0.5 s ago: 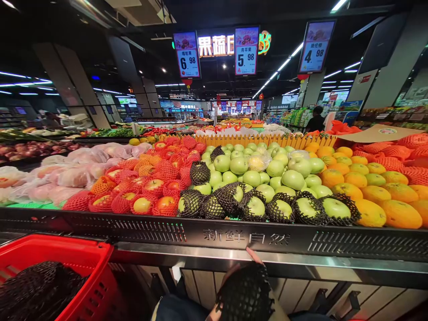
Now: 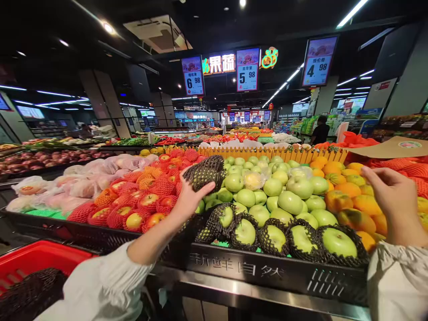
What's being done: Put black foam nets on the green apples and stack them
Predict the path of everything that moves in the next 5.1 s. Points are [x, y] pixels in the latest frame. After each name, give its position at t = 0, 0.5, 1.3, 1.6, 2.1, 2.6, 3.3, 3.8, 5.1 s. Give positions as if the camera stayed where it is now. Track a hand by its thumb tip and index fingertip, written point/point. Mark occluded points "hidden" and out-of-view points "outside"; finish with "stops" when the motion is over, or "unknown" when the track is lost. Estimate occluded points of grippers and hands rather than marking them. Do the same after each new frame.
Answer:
green apple in black foam net: [204, 174] [233, 161] [237, 162] stops
green apple in black foam net: [340, 244] [340, 244] [333, 239] [335, 239] [328, 221] [317, 199] [269, 202] [269, 203] [268, 209]
left hand: [213, 184]/[196, 169] [233, 163]/[225, 155] [234, 238]/[235, 201] [297, 257]/[291, 221] [307, 249]/[306, 226] [301, 236]/[280, 195] [282, 214]/[254, 189] [283, 215]/[255, 189] [287, 221]/[254, 195]

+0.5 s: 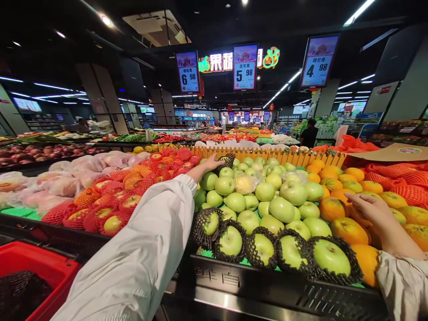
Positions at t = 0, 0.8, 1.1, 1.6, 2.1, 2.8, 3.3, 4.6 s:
green apple in black foam net: [332, 259] [326, 251] [328, 251] [321, 232] [310, 208] [256, 210] [256, 211] [255, 218]
left hand: [226, 164]/[218, 155] [218, 247]/[223, 206] [284, 273]/[280, 230] [296, 263]/[297, 236] [289, 248]/[270, 201] [271, 222]/[242, 194] [272, 224]/[243, 195] [275, 232]/[240, 201]

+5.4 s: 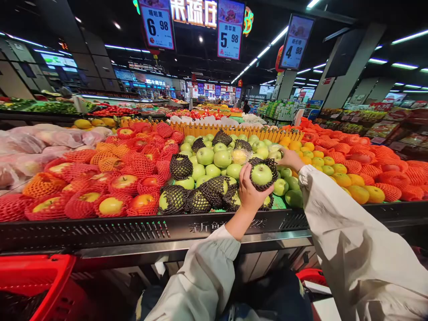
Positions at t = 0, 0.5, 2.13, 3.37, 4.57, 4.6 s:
green apple in black foam net: [266, 202] [266, 202] hidden [258, 195] [298, 173] [297, 173]
bare green apple: [280, 187] [285, 194] hidden hidden [279, 197] [279, 197]
left hand: [272, 182]/[250, 166] [272, 183]/[251, 166] [271, 191]/[269, 171] [294, 216]/[304, 203] [264, 197]/[267, 180] [264, 196]/[267, 179]
right hand: [270, 165]/[276, 154] [281, 197]/[286, 184] [242, 136]/[247, 131] [254, 204]/[262, 190] [301, 173]/[307, 171] [302, 173]/[308, 171]

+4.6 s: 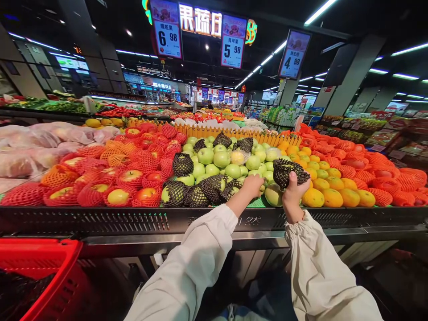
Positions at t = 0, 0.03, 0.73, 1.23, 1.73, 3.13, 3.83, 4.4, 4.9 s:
green apple in black foam net: [214, 187] [214, 187] [214, 187] [214, 187] [214, 187] [214, 187] [214, 187] [212, 185] [243, 134]
green apple in black foam net: [289, 173] [289, 173] [270, 171] [296, 163] [250, 138] hidden hidden hidden hidden
green apple in black foam net: [183, 164] [183, 164] [183, 164] [183, 164] [183, 164] [205, 126] [206, 140] stops
left hand: [259, 196]/[263, 181] [260, 195]/[263, 180] [262, 182]/[255, 168] [268, 183]/[254, 169] [190, 198]/[186, 183] [178, 200]/[175, 184] stops
right hand: [292, 173]/[299, 172] [293, 173]/[300, 172] [278, 170]/[278, 169] [308, 159]/[299, 155] [248, 131]/[262, 125] [200, 134]/[205, 119] [188, 176]/[186, 162] [216, 193]/[205, 175] [232, 139]/[245, 130]

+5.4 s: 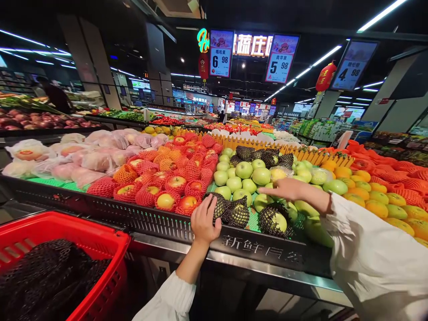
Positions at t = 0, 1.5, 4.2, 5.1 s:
green apple in black foam net: [274, 220] [253, 148] hidden hidden
green apple in black foam net: [217, 206] [217, 206] [217, 206] [312, 148]
left hand: [219, 216]/[216, 198] [217, 219]/[215, 198] [218, 222]/[207, 202] [218, 221]/[209, 202]
right hand: [258, 191]/[276, 194] [248, 148]/[254, 144] [256, 179]/[240, 165] [305, 157]/[319, 142]

